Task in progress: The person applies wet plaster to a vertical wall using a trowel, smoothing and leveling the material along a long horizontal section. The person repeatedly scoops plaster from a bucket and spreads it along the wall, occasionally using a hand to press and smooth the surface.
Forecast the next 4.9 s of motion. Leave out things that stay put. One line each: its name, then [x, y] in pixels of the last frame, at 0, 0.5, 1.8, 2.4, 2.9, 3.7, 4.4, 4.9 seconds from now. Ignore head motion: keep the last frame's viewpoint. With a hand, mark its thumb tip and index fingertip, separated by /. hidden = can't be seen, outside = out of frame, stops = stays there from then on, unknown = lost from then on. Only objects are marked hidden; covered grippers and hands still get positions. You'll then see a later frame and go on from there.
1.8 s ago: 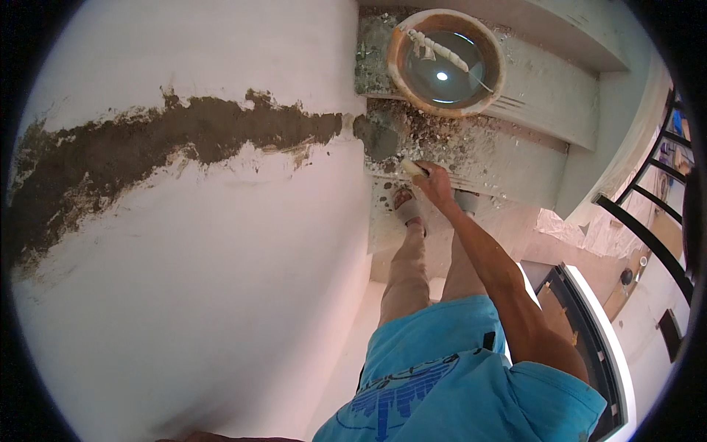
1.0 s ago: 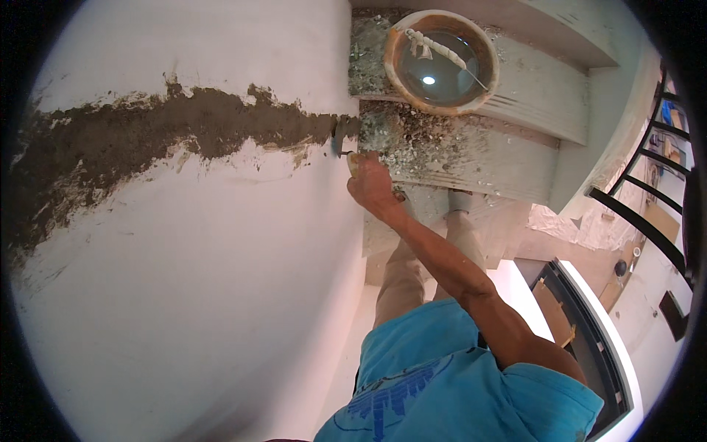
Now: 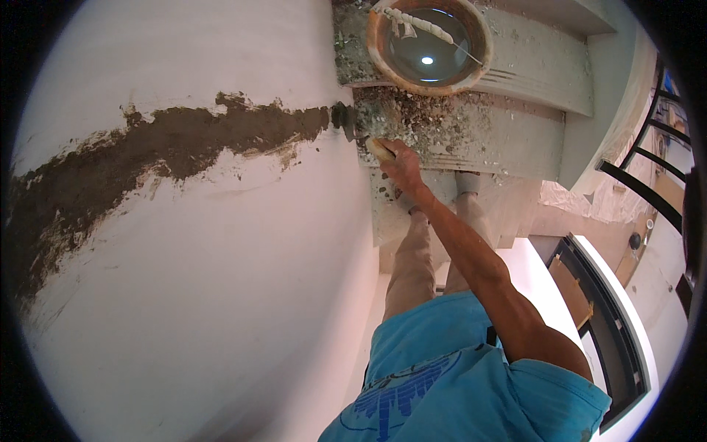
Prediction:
metal trowel with wooden handle: [351, 129] [330, 140] [339, 139] [350, 142] [342, 134] [365, 143] [339, 138] [345, 141]
right hand: [383, 165]/[380, 142] [359, 188]/[355, 159] [365, 177]/[367, 156] [370, 189]/[377, 161] [374, 176]/[374, 148] [398, 184]/[396, 161] [359, 173]/[363, 151] [369, 181]/[370, 161]

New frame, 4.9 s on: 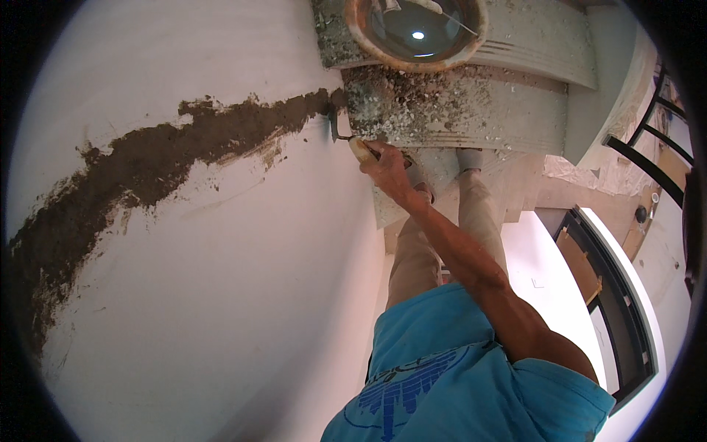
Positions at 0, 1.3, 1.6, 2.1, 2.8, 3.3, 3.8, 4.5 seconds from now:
metal trowel with wooden handle: [335, 128] [326, 126] [343, 125] [330, 132] [340, 118] [341, 133] [331, 139] [344, 150]
right hand: [364, 167]/[363, 146] [350, 163]/[355, 141] [366, 158]/[367, 138] [363, 164]/[363, 140] [371, 159]/[372, 133] [380, 171]/[375, 142] [370, 182]/[367, 151] [376, 201]/[377, 173]

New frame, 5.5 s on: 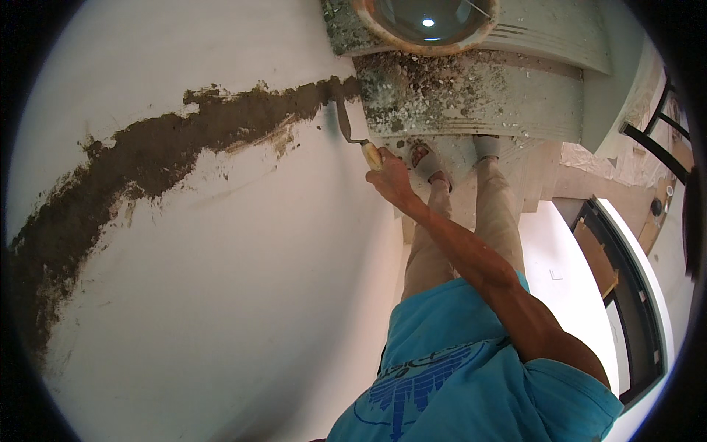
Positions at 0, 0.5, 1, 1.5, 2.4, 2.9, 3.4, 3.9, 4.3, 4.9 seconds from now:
metal trowel with wooden handle: [346, 128] [337, 148] [333, 153] [328, 156] [371, 131] [374, 120] [375, 114] [370, 118] [366, 119] [337, 149]
right hand: [372, 174]/[376, 158] [374, 195]/[379, 176] [369, 204]/[371, 186] [361, 204]/[363, 192] [383, 176]/[392, 164] [385, 157]/[396, 141] [386, 147]/[392, 137] [383, 163]/[388, 142] [391, 170]/[397, 149] [379, 198]/[378, 189]

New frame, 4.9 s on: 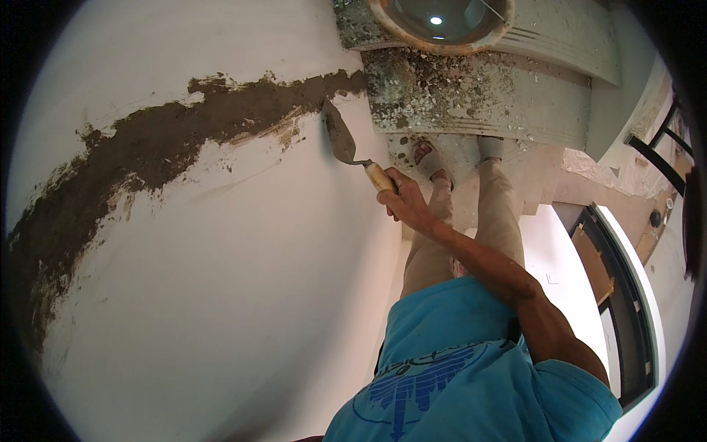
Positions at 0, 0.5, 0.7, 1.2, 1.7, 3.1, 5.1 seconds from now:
metal trowel with wooden handle: [342, 143] [350, 129] [343, 141] [341, 143] [335, 148] [305, 36] [277, 31]
right hand: [383, 194]/[382, 185] [384, 186]/[384, 161] [391, 191]/[389, 165] [389, 199]/[385, 169] [387, 206]/[380, 173] [381, 109]/[377, 75] [345, 71]/[328, 49]

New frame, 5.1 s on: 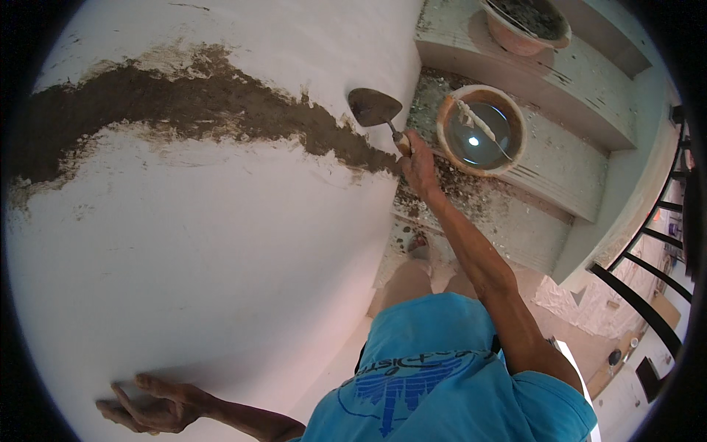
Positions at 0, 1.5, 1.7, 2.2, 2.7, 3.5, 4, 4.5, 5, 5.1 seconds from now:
metal trowel with wooden handle: [378, 109] [323, 38] [312, 39] [283, 39] [297, 17] [308, 33] [310, 52] [313, 42] [241, 13] [236, 10]
left hand: [131, 377]/[112, 381] [134, 376]/[117, 382] [137, 376]/[119, 379] [138, 375]/[120, 379] [138, 372]/[122, 377] [141, 373]/[123, 376] [139, 371]/[122, 375] stops
right hand: [403, 157]/[401, 138] [397, 111]/[386, 80] [398, 103]/[384, 69] [392, 89]/[371, 53] [389, 87]/[370, 52] [391, 95]/[372, 64] [389, 103]/[371, 73] [385, 105]/[368, 74] [360, 74]/[331, 32] [356, 73]/[327, 31]

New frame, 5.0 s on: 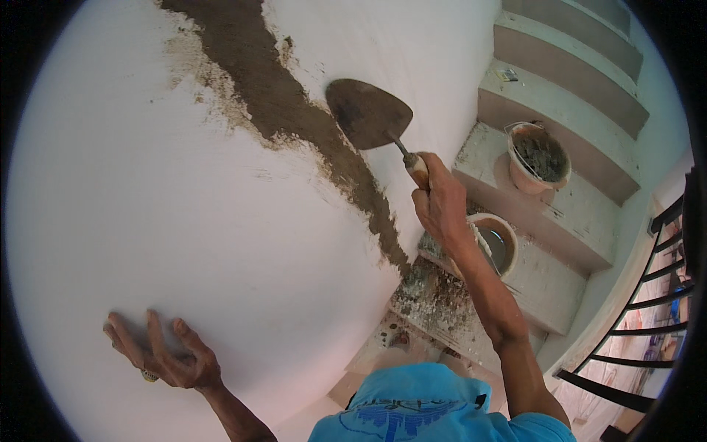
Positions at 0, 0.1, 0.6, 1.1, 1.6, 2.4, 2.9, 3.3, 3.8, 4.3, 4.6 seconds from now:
metal trowel with wooden handle: [373, 117] [373, 114] [374, 87] [356, 98] [364, 70] [299, 62] [248, 156] [230, 107] [222, 113] [203, 82] [196, 68]
left hand: [166, 321]/[150, 310] [167, 321]/[152, 308] [171, 321]/[154, 310] [177, 322]/[161, 308] [182, 323]/[166, 308] stops
right hand: [425, 190]/[419, 158] [424, 188]/[419, 157] [417, 184]/[410, 144] [406, 192]/[402, 140] [425, 160]/[417, 106] [384, 160]/[375, 100] [347, 234]/[331, 171] [320, 217]/[311, 147] [307, 223]/[301, 156] [288, 208]/[283, 139] [283, 198]/[277, 129]

